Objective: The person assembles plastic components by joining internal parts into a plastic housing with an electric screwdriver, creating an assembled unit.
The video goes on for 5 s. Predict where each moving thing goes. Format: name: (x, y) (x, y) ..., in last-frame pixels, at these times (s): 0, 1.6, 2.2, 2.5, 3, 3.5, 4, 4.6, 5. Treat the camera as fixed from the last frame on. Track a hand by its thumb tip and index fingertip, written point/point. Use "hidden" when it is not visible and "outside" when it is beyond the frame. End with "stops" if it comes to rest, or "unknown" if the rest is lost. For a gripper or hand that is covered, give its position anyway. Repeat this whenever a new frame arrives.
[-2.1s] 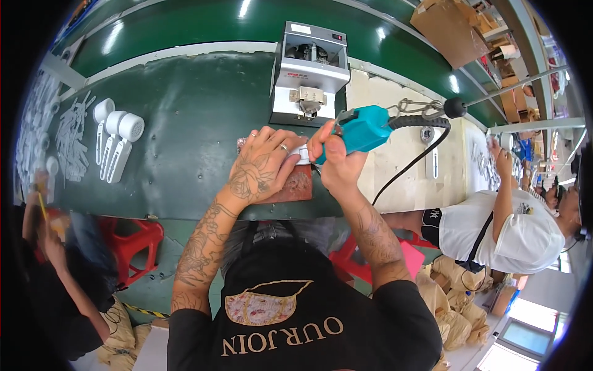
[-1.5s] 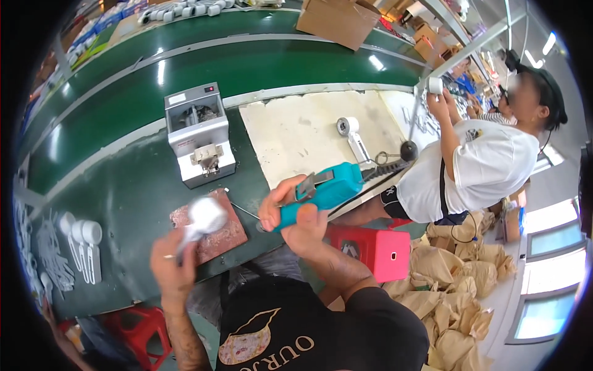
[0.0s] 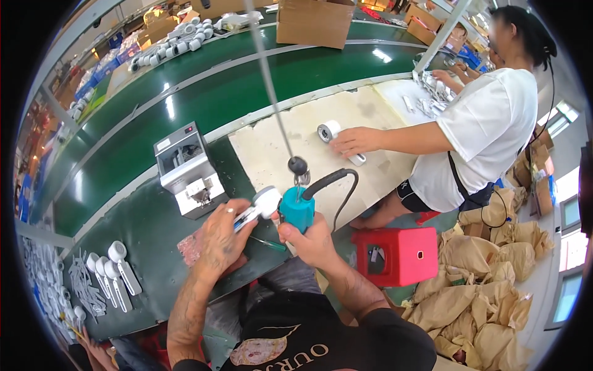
teal electric screwdriver: (296, 210) (203, 156) (196, 170) (210, 183) (215, 187) (199, 164) (212, 172) (225, 199) (234, 191)
white handheld fan: (257, 208) (225, 230) (220, 233) (221, 234) (223, 233) (225, 230) (225, 229) (223, 233) (225, 229)
left hand: (253, 222)/(246, 205) (229, 241)/(216, 222) (228, 241)/(216, 223) (228, 242)/(217, 223) (229, 241)/(217, 224) (224, 243)/(216, 223) (220, 247)/(216, 223) (222, 239)/(217, 224) (224, 236)/(218, 222)
right hand: (279, 225)/(276, 216) (183, 172)/(185, 165) (181, 182)/(188, 179) (192, 200)/(198, 190) (197, 203)/(207, 202) (181, 175)/(184, 169) (193, 182)/(196, 183) (207, 214)/(215, 209) (211, 213)/(219, 210)

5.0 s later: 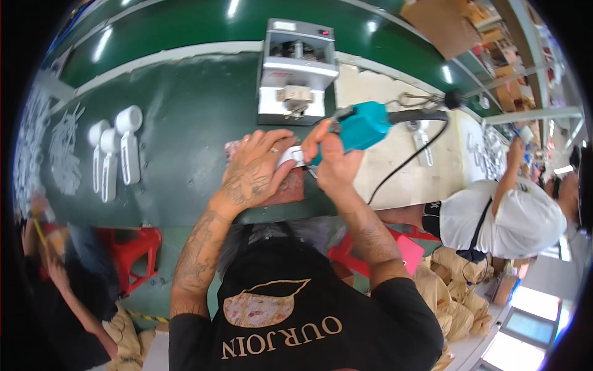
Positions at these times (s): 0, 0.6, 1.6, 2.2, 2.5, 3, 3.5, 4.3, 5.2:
teal electric screwdriver: (355, 130) (369, 178) (392, 195) (389, 153) (349, 77) (339, 84) (340, 109) (336, 72) (342, 129)
white handheld fan: (293, 156) (158, 143) (134, 143) stops
white handheld fan: (421, 140) (421, 140) (395, 134) (296, 166) (294, 162) (290, 157) stops
left hand: (288, 163)/(288, 144) (156, 159)/(145, 147) (383, 142)/(385, 122) (293, 176)/(289, 159) (291, 172)/(286, 148) (288, 167)/(286, 143) (289, 169)/(287, 144) (275, 169)/(286, 141) (277, 162)/(285, 144)
right hand: (320, 136)/(314, 136) (358, 197)/(329, 172) (374, 202)/(373, 185) (375, 165)/(339, 130) (325, 74)/(312, 68) (314, 84)/(302, 85) (315, 110)/(305, 109) (309, 70)/(302, 71) (317, 134)/(308, 128)

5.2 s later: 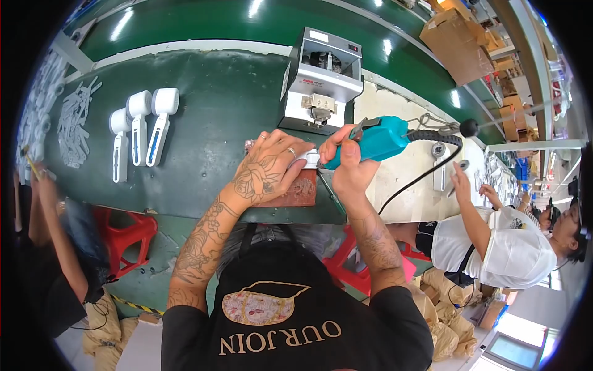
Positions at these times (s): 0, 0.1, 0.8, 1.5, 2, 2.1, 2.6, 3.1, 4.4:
teal electric screwdriver: (371, 141) (370, 140) (415, 208) (420, 225) (419, 221) (419, 214) (402, 115) (366, 85) (377, 88)
white handheld fan: (309, 159) (309, 158) (223, 128) (98, 147) stops
white handheld fan: (439, 165) (439, 165) (439, 165) (439, 165) (363, 150) (341, 166) (320, 169) (314, 158) (317, 159)
left hand: (300, 163)/(309, 147) (300, 163)/(308, 147) (213, 157)/(215, 134) (399, 170)/(403, 148) (358, 163)/(369, 146) (335, 171)/(347, 149) (309, 170)/(309, 155) (309, 170)/(310, 147) (302, 166)/(309, 145)
right hand: (349, 142)/(337, 135) (345, 144)/(337, 140) (428, 221)/(394, 189) (409, 235)/(393, 205) (411, 233)/(389, 203) (413, 227)/(390, 198) (385, 112)/(364, 96) (343, 82)/(334, 84) (351, 79)/(344, 77)

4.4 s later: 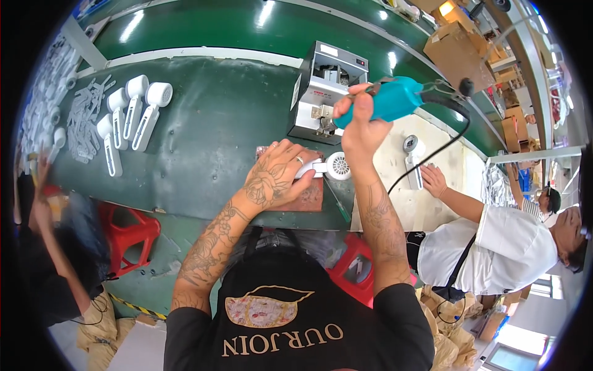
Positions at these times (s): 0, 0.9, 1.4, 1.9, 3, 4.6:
teal electric screwdriver: (384, 102) (377, 152) (371, 151) (401, 220) (400, 184) (384, 154)
white handheld fan: (325, 168) (316, 170) (312, 169) (181, 110) (172, 101) (172, 101)
white handheld fan: (413, 160) (413, 160) (413, 160) (413, 160) (357, 168) (312, 176)
left hand: (311, 174)/(318, 154) (308, 173)/(319, 156) (309, 176)/(318, 157) (185, 130)/(174, 119) (343, 177)/(346, 161) (316, 184)/(309, 170)
right hand: (361, 93)/(354, 91) (358, 153)/(344, 144) (351, 151)/(343, 148) (379, 221)/(373, 204) (383, 183)/(382, 174) (366, 161)/(342, 131)

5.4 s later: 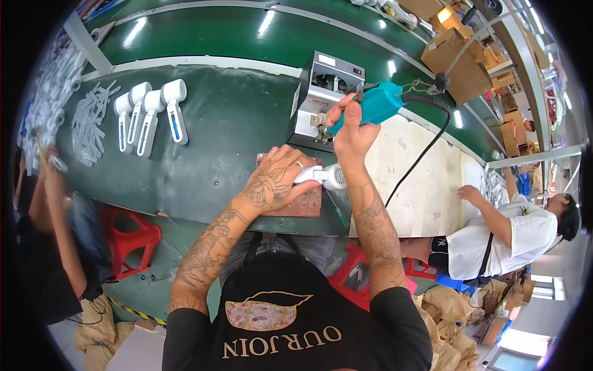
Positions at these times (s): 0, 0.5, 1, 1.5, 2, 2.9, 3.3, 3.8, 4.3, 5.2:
teal electric screwdriver: (371, 106) (376, 135) (368, 135) (377, 110) (384, 146) (370, 159) (424, 151) (388, 127) stops
white handheld fan: (321, 176) (318, 174) (317, 172) (322, 173) (319, 173) (309, 172) (259, 156) (160, 119) stops
left hand: (314, 185)/(315, 163) (314, 183)/(314, 162) (315, 182)/(314, 161) (305, 176)/(313, 161) (308, 177)/(316, 161) (306, 178)/(311, 160) (245, 172)/(243, 158) (204, 121)/(206, 110) (231, 98)/(235, 94) (231, 103)/(232, 99)
right hand: (355, 101)/(344, 101) (357, 134)/(345, 125) (348, 136)/(338, 138) (360, 105)/(348, 101) (372, 144)/(352, 135) (344, 163)/(338, 159) (440, 148)/(413, 131) (379, 116)/(374, 114) (369, 123)/(368, 118) (376, 122)/(372, 117)

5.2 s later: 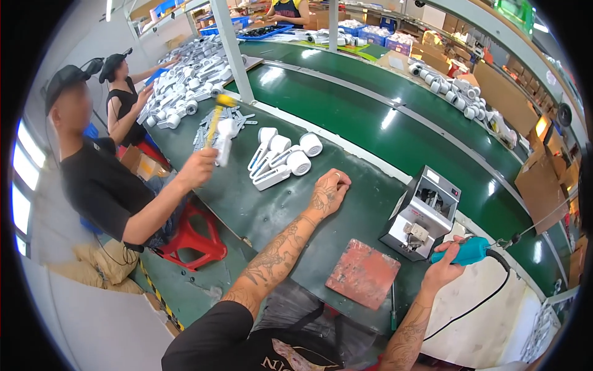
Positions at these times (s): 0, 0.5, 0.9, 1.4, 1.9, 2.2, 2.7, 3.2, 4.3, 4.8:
teal electric screwdriver: (462, 251) (463, 254) (463, 252) (462, 251) (454, 240) (466, 263) (473, 331) (463, 338) (466, 245) (454, 230)
white handheld fan: hidden (490, 304) (490, 304) (490, 304) (490, 304) (490, 304) (490, 304) (485, 299) (393, 283) (391, 280)
left hand: (345, 185)/(347, 183) (350, 183)/(349, 183) (347, 198)/(356, 196) (347, 195)/(352, 193) (345, 185)/(347, 181) (393, 207)/(398, 200) (462, 303)/(471, 296) (485, 321)/(494, 303) (384, 284)/(392, 269) (386, 283)/(394, 265)

